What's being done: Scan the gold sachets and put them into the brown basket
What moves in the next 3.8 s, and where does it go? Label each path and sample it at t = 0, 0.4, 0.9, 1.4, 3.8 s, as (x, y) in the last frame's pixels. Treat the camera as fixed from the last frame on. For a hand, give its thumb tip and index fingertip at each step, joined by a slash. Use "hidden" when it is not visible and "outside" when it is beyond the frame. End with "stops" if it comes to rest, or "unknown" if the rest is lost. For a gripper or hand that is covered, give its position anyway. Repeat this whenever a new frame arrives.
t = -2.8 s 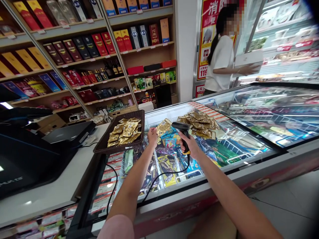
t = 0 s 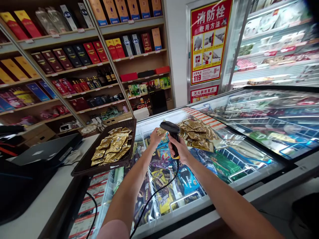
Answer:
black corded barcode scanner: (172, 133) (170, 136) (170, 136) (171, 136) (168, 137)
left hand: (165, 133)/(161, 131) (158, 134)/(155, 132) (157, 134)/(154, 133) (158, 134)/(154, 133) (152, 135)/(148, 135)
right hand: (169, 137)/(170, 140) (167, 145)/(171, 143) (168, 145)/(171, 143) (168, 144)/(172, 143) (166, 146)/(169, 145)

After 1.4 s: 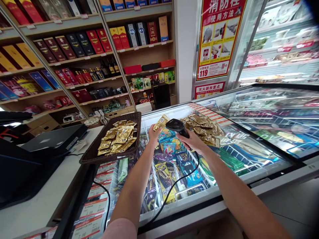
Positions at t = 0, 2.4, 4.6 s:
left hand: (163, 127)/(159, 126) (157, 128)/(153, 128) (170, 123)/(168, 121)
right hand: (176, 136)/(178, 136) (173, 139)/(176, 138) (178, 129)/(179, 131)

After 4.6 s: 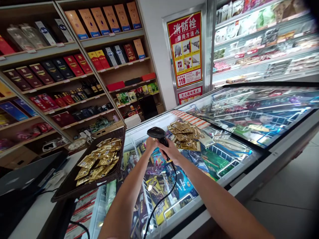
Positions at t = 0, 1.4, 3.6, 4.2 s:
black corded barcode scanner: (159, 137) (155, 147) (178, 130) (163, 138)
left hand: (154, 135)/(152, 134) (136, 140)/(137, 141) unknown
right hand: (156, 143)/(159, 144) (153, 157)/(158, 155) (171, 131)/(172, 131) (158, 143)/(162, 144)

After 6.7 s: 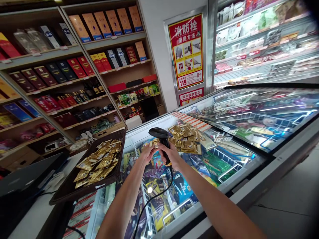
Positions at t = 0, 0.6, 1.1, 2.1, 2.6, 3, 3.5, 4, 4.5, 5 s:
black corded barcode scanner: (161, 139) (162, 142) (154, 150) (159, 146) (163, 144) (163, 142) (167, 139) (166, 140) (166, 140) (156, 148)
gold sachet: (152, 144) (141, 138) (140, 139) (107, 148) hidden hidden hidden hidden hidden hidden
gold sachet: hidden hidden hidden hidden hidden hidden (160, 145) (161, 146) (146, 142) (137, 136)
left hand: (155, 143)/(155, 142) (134, 140)/(135, 140) (132, 143)/(135, 140) (101, 141)/(109, 134) unknown
right hand: (158, 143)/(161, 147) (158, 146)/(162, 149) (150, 158)/(156, 159) (155, 152)/(160, 154) (158, 147)/(162, 150) (159, 145)/(163, 149) (161, 141)/(166, 145) (161, 142)/(165, 146) (160, 143)/(165, 146) (153, 156)/(158, 158)

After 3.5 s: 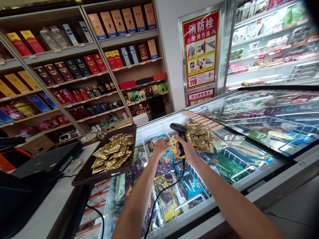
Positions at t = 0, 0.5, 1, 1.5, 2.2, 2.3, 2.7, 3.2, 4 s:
black corded barcode scanner: (181, 134) (180, 135) (179, 134) (170, 142) (170, 142) (171, 142) (193, 131) (181, 132) (168, 143)
gold sachet: (170, 141) (171, 142) (157, 137) (150, 130) (114, 143) hidden hidden hidden hidden
gold sachet: hidden hidden hidden hidden hidden hidden (176, 138) (163, 139) (150, 136)
left hand: (170, 146)/(168, 141) (170, 148)/(170, 141) (156, 136)/(153, 137) (147, 129)/(146, 132) (121, 140)/(118, 141) (119, 141)/(112, 139) (172, 142)/(170, 142) (162, 142)/(158, 140) (145, 140)/(145, 142)
right hand: (175, 135)/(178, 140) (175, 136)/(178, 141) (174, 137)/(178, 141) (167, 149)/(171, 151) (167, 149)/(170, 150) (168, 148)/(170, 150) (188, 129)/(189, 137) (177, 135)/(179, 140) (167, 151)/(170, 152)

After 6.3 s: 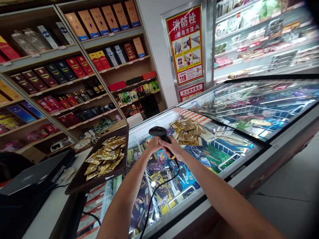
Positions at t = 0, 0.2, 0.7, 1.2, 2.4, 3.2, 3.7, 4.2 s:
black corded barcode scanner: (162, 136) (163, 136) (157, 147) (157, 145) (172, 130) (171, 131) (169, 130) (169, 132)
gold sachet: hidden (153, 142) (147, 141) (146, 139) hidden hidden hidden hidden
left hand: (161, 140)/(158, 138) (153, 144)/(150, 142) (142, 141)/(143, 142) (140, 138)/(141, 139) (149, 136)/(144, 139) (147, 137)/(144, 141) unknown
right hand: (160, 141)/(163, 143) (159, 142)/(163, 143) (158, 156)/(164, 154) (159, 153)/(164, 152) (172, 130)/(168, 134) (170, 131)/(166, 134) (166, 132)/(168, 139) (166, 134)/(167, 140)

